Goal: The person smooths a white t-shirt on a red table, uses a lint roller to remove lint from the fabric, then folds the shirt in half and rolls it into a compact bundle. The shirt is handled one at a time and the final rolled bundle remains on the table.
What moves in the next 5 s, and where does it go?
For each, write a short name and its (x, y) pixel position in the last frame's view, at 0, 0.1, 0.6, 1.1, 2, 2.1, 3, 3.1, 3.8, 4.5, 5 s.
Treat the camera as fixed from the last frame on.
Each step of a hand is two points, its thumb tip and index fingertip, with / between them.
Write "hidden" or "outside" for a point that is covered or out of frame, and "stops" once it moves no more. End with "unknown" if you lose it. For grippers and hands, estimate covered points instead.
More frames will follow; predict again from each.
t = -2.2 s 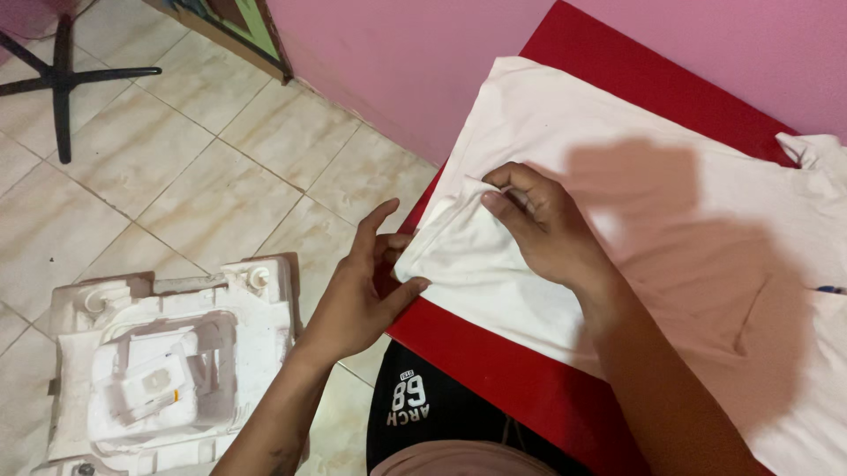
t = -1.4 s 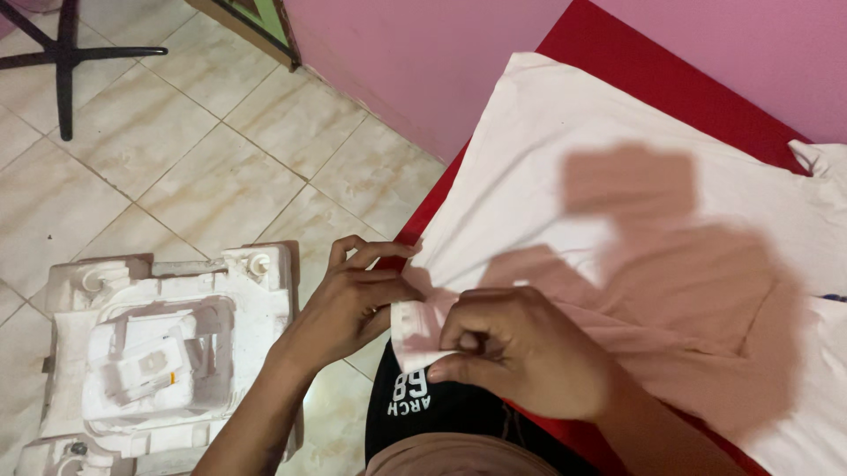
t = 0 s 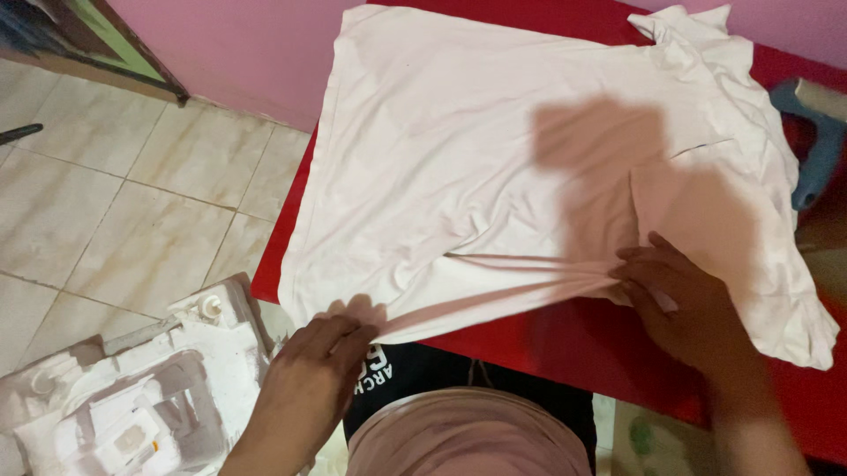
white t-shirt with blue logo: (549, 178) (549, 175) (560, 186) (543, 193) (487, 196) (489, 190) (521, 191) (528, 186) (578, 183) (572, 182) (562, 201)
left hand: (362, 356)/(370, 332) (344, 361)/(356, 338) (342, 291)/(329, 271) (286, 185)/(296, 188) (270, 297)/(243, 220) (269, 293)/(248, 231) (285, 264)/(280, 231) (398, 269)/(391, 227) (495, 306)/(470, 226) (502, 207)/(499, 176) (386, 292)/(368, 215)
right hand: (617, 279)/(610, 265) (654, 308)/(645, 289) (637, 277)/(644, 277) (600, 258)/(611, 262) (286, 194)/(300, 183) (287, 191)/(304, 189) (541, 202)/(527, 192) (633, 230)/(616, 211) (817, 219)/(827, 211) (682, 251)/(690, 231) (611, 355)/(638, 280)

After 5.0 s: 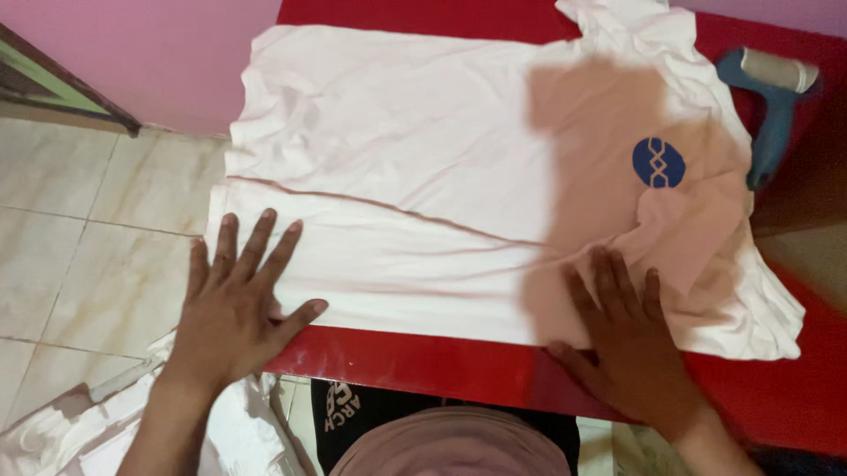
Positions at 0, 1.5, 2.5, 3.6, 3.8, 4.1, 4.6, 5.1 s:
white t-shirt with blue logo: (490, 192) (518, 173) (516, 177) (498, 172) (493, 175) (475, 169) stops
left hand: (320, 306)/(291, 227) (747, 213)/(809, 206) (728, 341)/(779, 298) (490, 232)/(497, 211) (487, 234)/(489, 215) (459, 206)/(456, 209) (484, 211)/(499, 176) (424, 215)/(429, 199)
right hand: (552, 343)/(573, 266) (834, 399)/(843, 379) outside (619, 255)/(612, 217) (571, 238)/(581, 185) (561, 250)/(593, 188) (566, 205)/(563, 201) (583, 204)/(579, 197)

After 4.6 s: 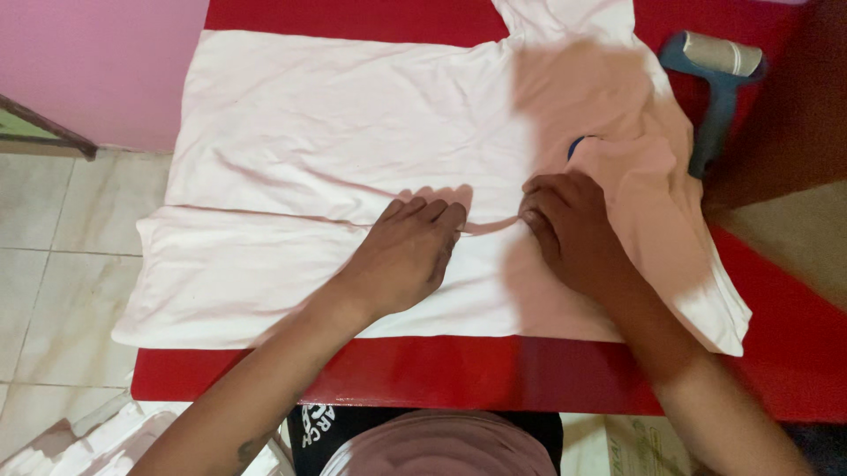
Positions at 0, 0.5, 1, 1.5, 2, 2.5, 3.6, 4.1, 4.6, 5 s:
white t-shirt with blue logo: (437, 185) (436, 185) (428, 182) (420, 191) (422, 190) (442, 193) (433, 199) (439, 195) (433, 200) (424, 201)
left hand: (448, 233)/(460, 195) (388, 243)/(391, 225) (368, 239)/(379, 206) (380, 303)/(355, 210) (440, 288)/(437, 238) (497, 234)/(492, 229) (443, 355)/(456, 280) (428, 347)/(449, 322) (445, 370)/(466, 343) (326, 369)/(337, 332)
right hand: (531, 218)/(528, 213) (548, 213)/(544, 206) (529, 249)/(530, 198) (510, 316)/(543, 234) (552, 292)/(582, 236) (524, 290)/(541, 224) (520, 360)/(520, 279) (693, 347)/(684, 332) (708, 357)/(704, 337) (473, 359)/(477, 342)

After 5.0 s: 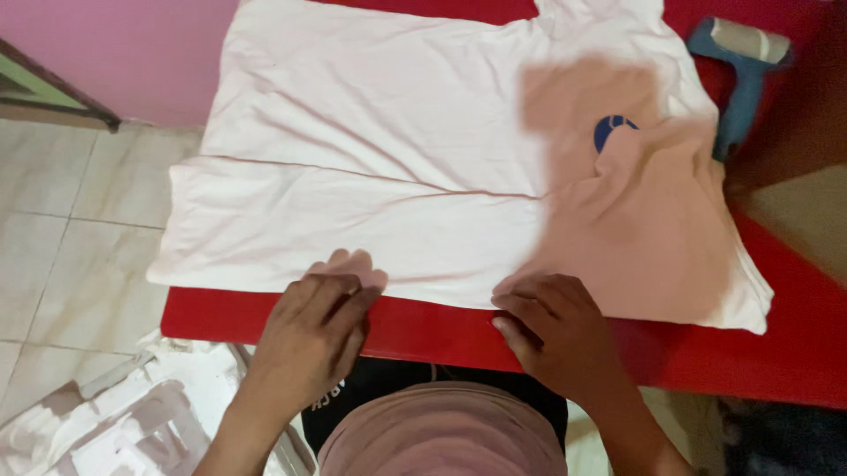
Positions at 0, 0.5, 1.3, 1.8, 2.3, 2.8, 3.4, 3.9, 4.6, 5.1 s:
white t-shirt with blue logo: (463, 161) (429, 170) (357, 184) (332, 199) (313, 196) (313, 201) (382, 188) (433, 169) (453, 157) (423, 164)
left hand: (362, 321)/(374, 285) (276, 306)/(291, 272) (100, 287)/(72, 271) (74, 287)/(77, 285) (80, 294)/(62, 276) (74, 294)/(49, 286) (232, 306)/(178, 227) (350, 192)/(361, 173) (423, 186)/(414, 157) (349, 267)/(341, 206)
right hand: (504, 321)/(509, 304) (474, 322)/(472, 310) (338, 285)/(342, 276) (119, 203)/(148, 198) (94, 179)/(124, 183) (89, 179)/(103, 168) (381, 333)/(384, 246) (492, 214)/(484, 197) (533, 207)/(524, 174) (401, 277)/(408, 204)

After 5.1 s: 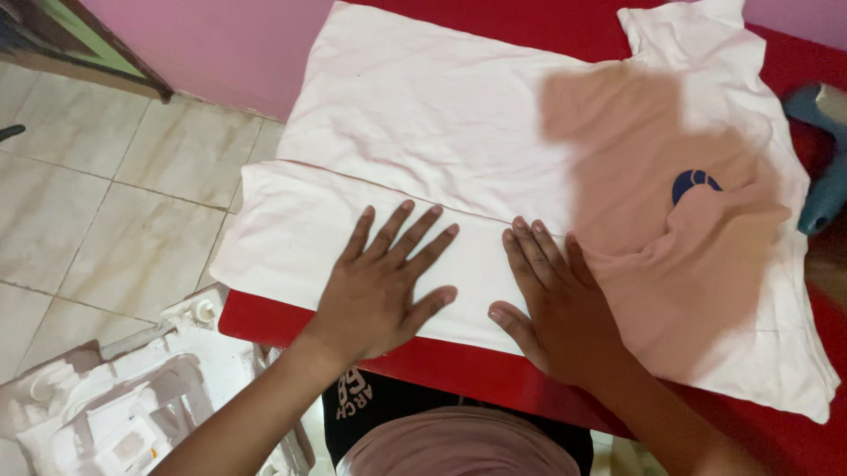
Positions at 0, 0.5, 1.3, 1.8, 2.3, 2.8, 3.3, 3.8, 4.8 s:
white t-shirt with blue logo: (543, 201) (497, 219) (433, 212) (442, 206) (450, 215) (525, 201) (547, 200) (564, 197) (563, 198)
left hand: (450, 292)/(450, 229) (230, 181)/(233, 191) (195, 249)/(180, 211) (197, 278)/(177, 239) (303, 273)/(288, 222) (290, 260)/(296, 201) (334, 232)/(319, 182) (400, 224)/(383, 168) (518, 348)/(535, 330)
right hand: (494, 309)/(513, 236) (339, 287)/(339, 226) (227, 162)/(243, 171) (219, 169)/(235, 173) (321, 292)/(326, 226) (399, 334)/(426, 254) (596, 326)/(628, 270) (636, 363)/(684, 316) (685, 397)/(678, 379)

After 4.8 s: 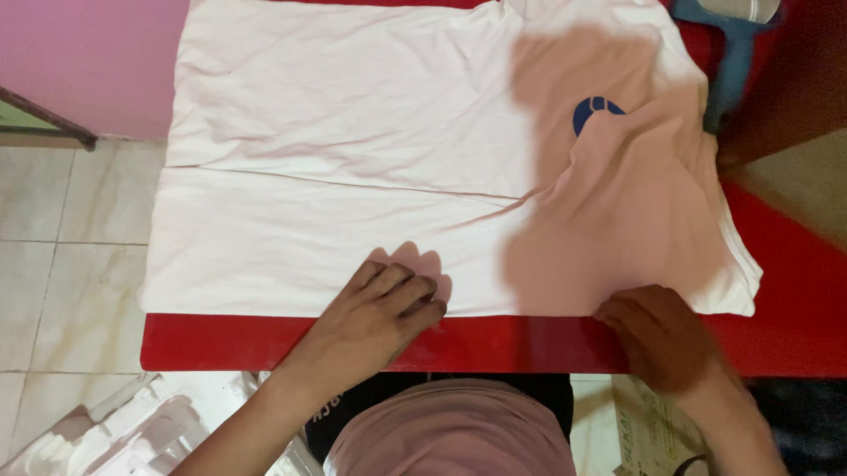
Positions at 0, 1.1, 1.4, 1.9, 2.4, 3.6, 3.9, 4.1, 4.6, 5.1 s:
white t-shirt with blue logo: (443, 159) (446, 174) (444, 165) (442, 160) (440, 157) (402, 158) (382, 165) (377, 164) (338, 192) (298, 203)
left hand: (422, 327)/(435, 304) (485, 214)/(482, 214) (483, 202)/(483, 181) (388, 206)/(382, 192) (337, 207)/(344, 194) (185, 202)/(192, 195) (117, 225)/(110, 206) (84, 195)/(97, 192) (51, 222)/(39, 195) (42, 261)/(23, 215)
right hand: (612, 326)/(601, 311) (585, 226)/(573, 212) (568, 203)/(571, 190) (513, 262)/(521, 188) (460, 286)/(464, 215) (409, 195)/(424, 198) (404, 196)/(413, 198) (403, 196)/(410, 196) (224, 226)/(239, 214) (36, 190)/(73, 199)

